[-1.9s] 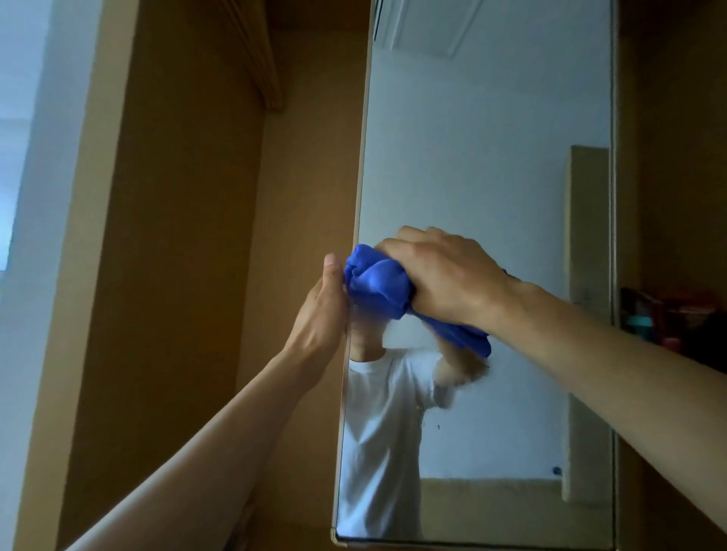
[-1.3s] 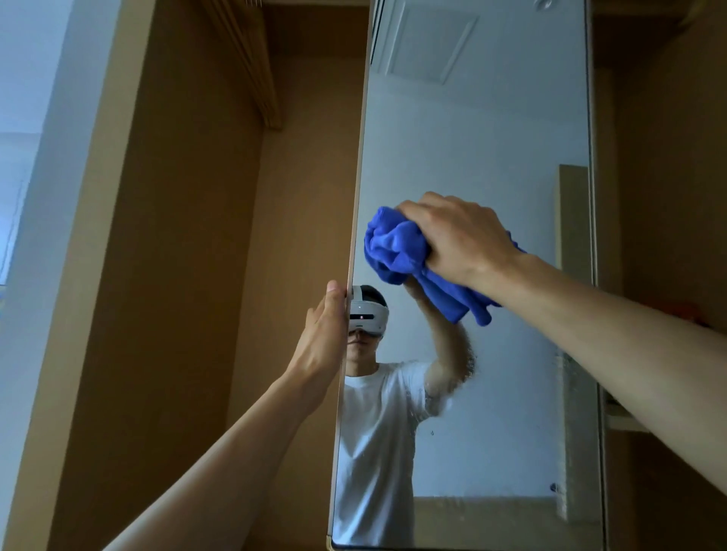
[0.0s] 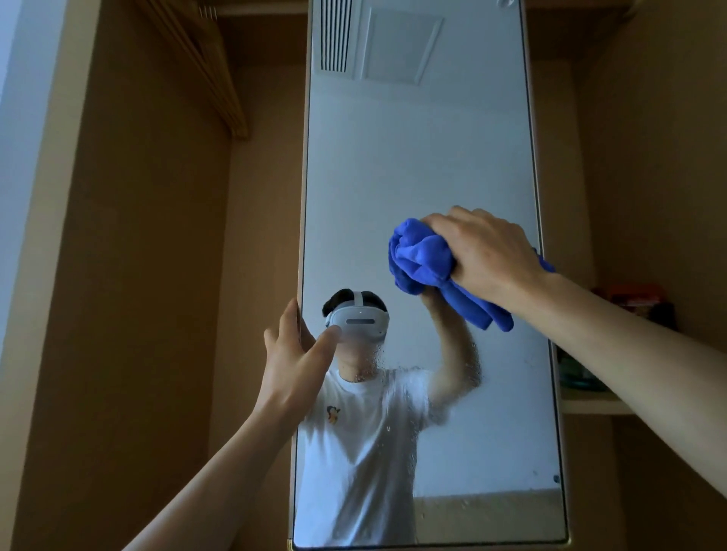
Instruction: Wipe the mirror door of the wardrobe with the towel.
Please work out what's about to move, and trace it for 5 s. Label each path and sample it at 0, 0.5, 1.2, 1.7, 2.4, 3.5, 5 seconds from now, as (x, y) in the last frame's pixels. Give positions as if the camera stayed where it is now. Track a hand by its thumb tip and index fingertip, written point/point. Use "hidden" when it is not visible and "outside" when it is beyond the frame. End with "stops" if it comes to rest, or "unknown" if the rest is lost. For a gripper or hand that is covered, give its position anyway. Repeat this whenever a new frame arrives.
blue towel: (434, 262) (433, 343) (385, 314) (367, 256) (368, 304) (441, 278) (517, 344)
left hand: (336, 326)/(304, 299) (345, 330)/(294, 299) (340, 332)/(295, 302) (335, 330)/(295, 299) (300, 330)/(301, 300) (338, 336)/(291, 305) (362, 354)/(297, 324)
right hand: (435, 252)/(430, 246) (436, 331)/(416, 313) (395, 301)/(383, 293) (370, 239)/(373, 236) (381, 292)/(375, 287) (445, 267)/(440, 258) (515, 339)/(514, 321)

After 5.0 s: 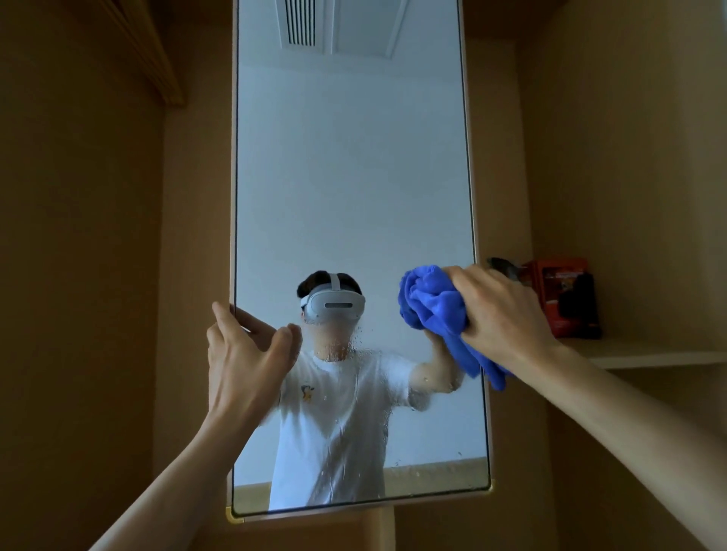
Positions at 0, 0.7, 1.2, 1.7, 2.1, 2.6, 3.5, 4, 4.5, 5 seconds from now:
blue towel: (446, 312) (442, 270) (331, 264) (255, 265) (229, 287) (258, 298) (256, 369) (279, 328) (297, 352) (329, 343)
left hand: (292, 327)/(228, 301) (263, 333)/(241, 302) (246, 338)/(234, 301) (220, 320)/(243, 325) (199, 329)/(233, 307) (202, 335)/(237, 303) (201, 335)/(250, 335) (206, 342)/(236, 326) (216, 350)/(227, 330) (250, 361)/(225, 334)
right hand: (445, 308)/(444, 291) (453, 252)/(471, 235) (343, 257)/(356, 228) (270, 255)/(281, 234) (242, 283)/(244, 260) (252, 290)/(249, 277) (270, 342)/(250, 333) (285, 318)/(275, 304) (301, 334)/(283, 324) (338, 326)/(322, 318)

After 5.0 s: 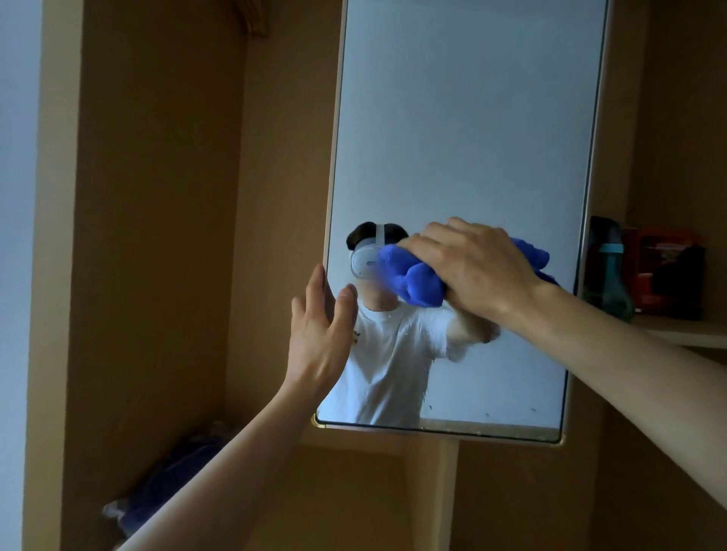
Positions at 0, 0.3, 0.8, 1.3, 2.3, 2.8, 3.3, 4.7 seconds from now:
blue towel: (420, 281) (436, 316) (477, 251) (508, 308) (549, 320) (572, 294) (553, 288) (330, 287)
left hand: (344, 288)/(318, 262) (356, 293)/(321, 267) (375, 298)/(320, 275) (376, 302)/(322, 277) (366, 309)/(318, 281) (359, 316)/(318, 278) (348, 314)/(328, 287) (313, 317)/(338, 313)
right hand: (433, 264)/(415, 255) (444, 294)/(418, 286) (478, 234)/(466, 227) (507, 290)/(481, 279) (550, 313)/(534, 284) (585, 260)/(593, 258) (577, 264)/(584, 251) (352, 286)/(338, 261)

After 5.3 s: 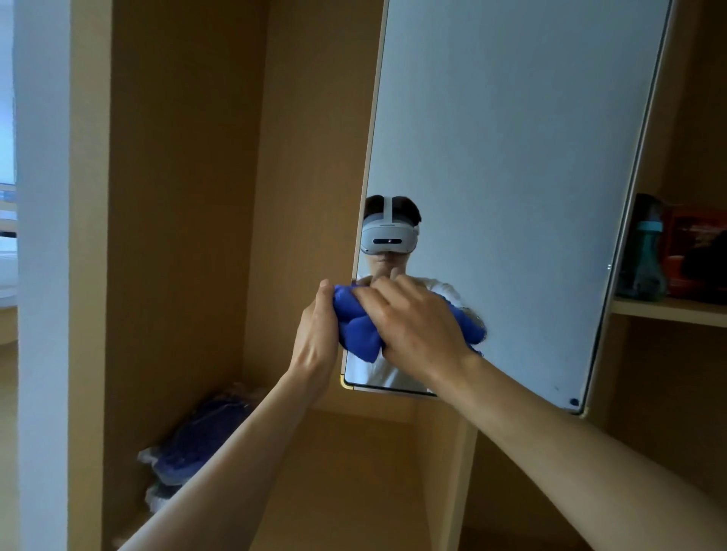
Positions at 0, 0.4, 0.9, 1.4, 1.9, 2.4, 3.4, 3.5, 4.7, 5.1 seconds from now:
blue towel: (362, 329) (374, 320) (392, 323) (405, 322) (444, 328) (484, 325) (563, 310) (569, 317) (592, 329) (510, 321)
left hand: (324, 281)/(367, 295) (327, 284)/(365, 293) (338, 291)/(366, 300) (357, 301)/(359, 300) (363, 313)/(344, 294) (386, 324)/(343, 297) (391, 333)/(346, 301) (390, 331)/(347, 301) (390, 341)/(354, 302) (365, 344)/(347, 303)
right hand: (391, 315)/(368, 296) (390, 298)/(370, 281) (415, 302)/(395, 290) (420, 300)/(398, 283) (464, 309)/(443, 302) (499, 312)/(473, 290) (566, 304)/(553, 277) (570, 305)/(558, 283) (624, 278)/(611, 274) (518, 296)/(527, 283)

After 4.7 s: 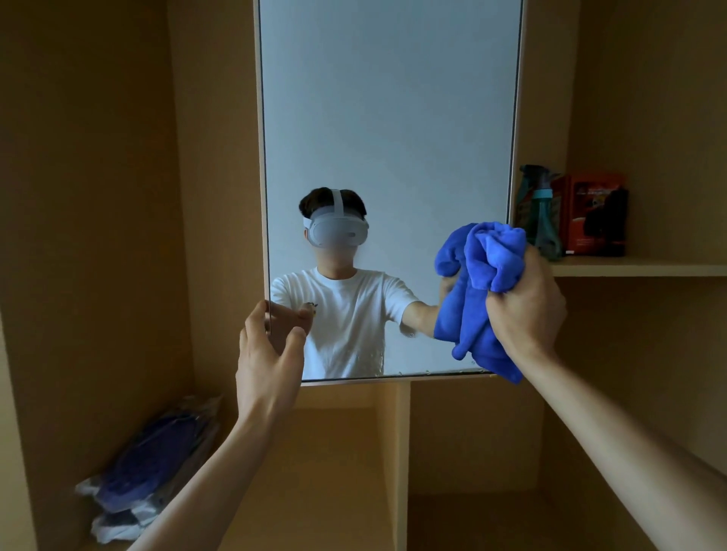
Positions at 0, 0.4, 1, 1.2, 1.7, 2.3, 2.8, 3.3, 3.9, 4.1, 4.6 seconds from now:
blue towel: (480, 293) (416, 295) (294, 304) (273, 317) (281, 371) (332, 351) (357, 387) (389, 345) (412, 390) (420, 385) (462, 345)
left hand: (299, 330)/(268, 297) (282, 337)/(263, 299) (262, 345)/(269, 309) (254, 338)/(279, 334) (244, 320)/(274, 324) (266, 340)/(270, 322) (277, 350)/(264, 324) (304, 368)/(265, 331) (317, 377)/(265, 340) stops
right hand: (497, 244)/(493, 242) (420, 271)/(428, 258) (306, 304)/(308, 268) (286, 310)/(277, 282) (289, 364)/(279, 343) (351, 341)/(332, 318) (368, 368)/(354, 362) (399, 342)/(378, 313) (417, 379)/(403, 370) (418, 374)/(405, 359) (473, 333)/(458, 311)

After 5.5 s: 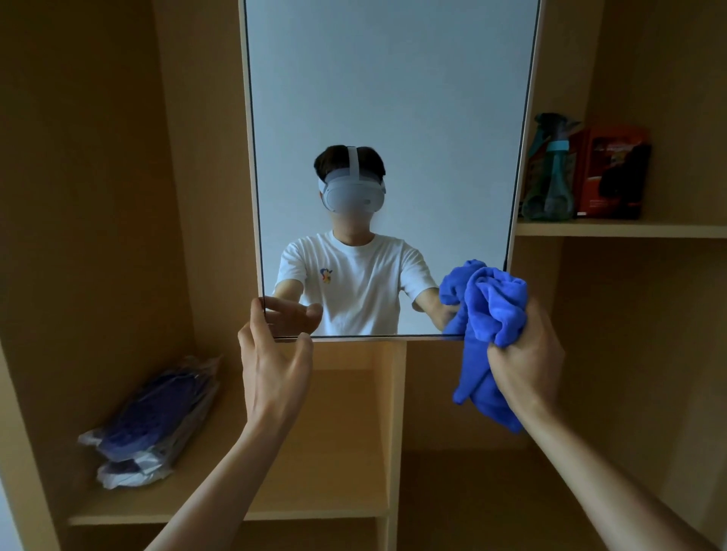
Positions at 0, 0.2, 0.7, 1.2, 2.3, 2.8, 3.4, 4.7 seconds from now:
blue towel: (487, 329) (475, 329) (321, 328) (282, 328) (475, 332) (391, 331) (279, 330) outside
left hand: (302, 333)/(255, 297) (300, 336)/(256, 297) (269, 320)/(264, 295) (243, 308)/(264, 301) (279, 326)/(257, 297) (269, 326)/(258, 299) (238, 313)/(266, 299) outside
right hand: (487, 309)/(493, 303) (478, 314)/(486, 304) (322, 331)/(337, 295) (288, 330)/(296, 298) (480, 308)/(492, 305) (387, 315)/(394, 301) (273, 325)/(283, 300) outside

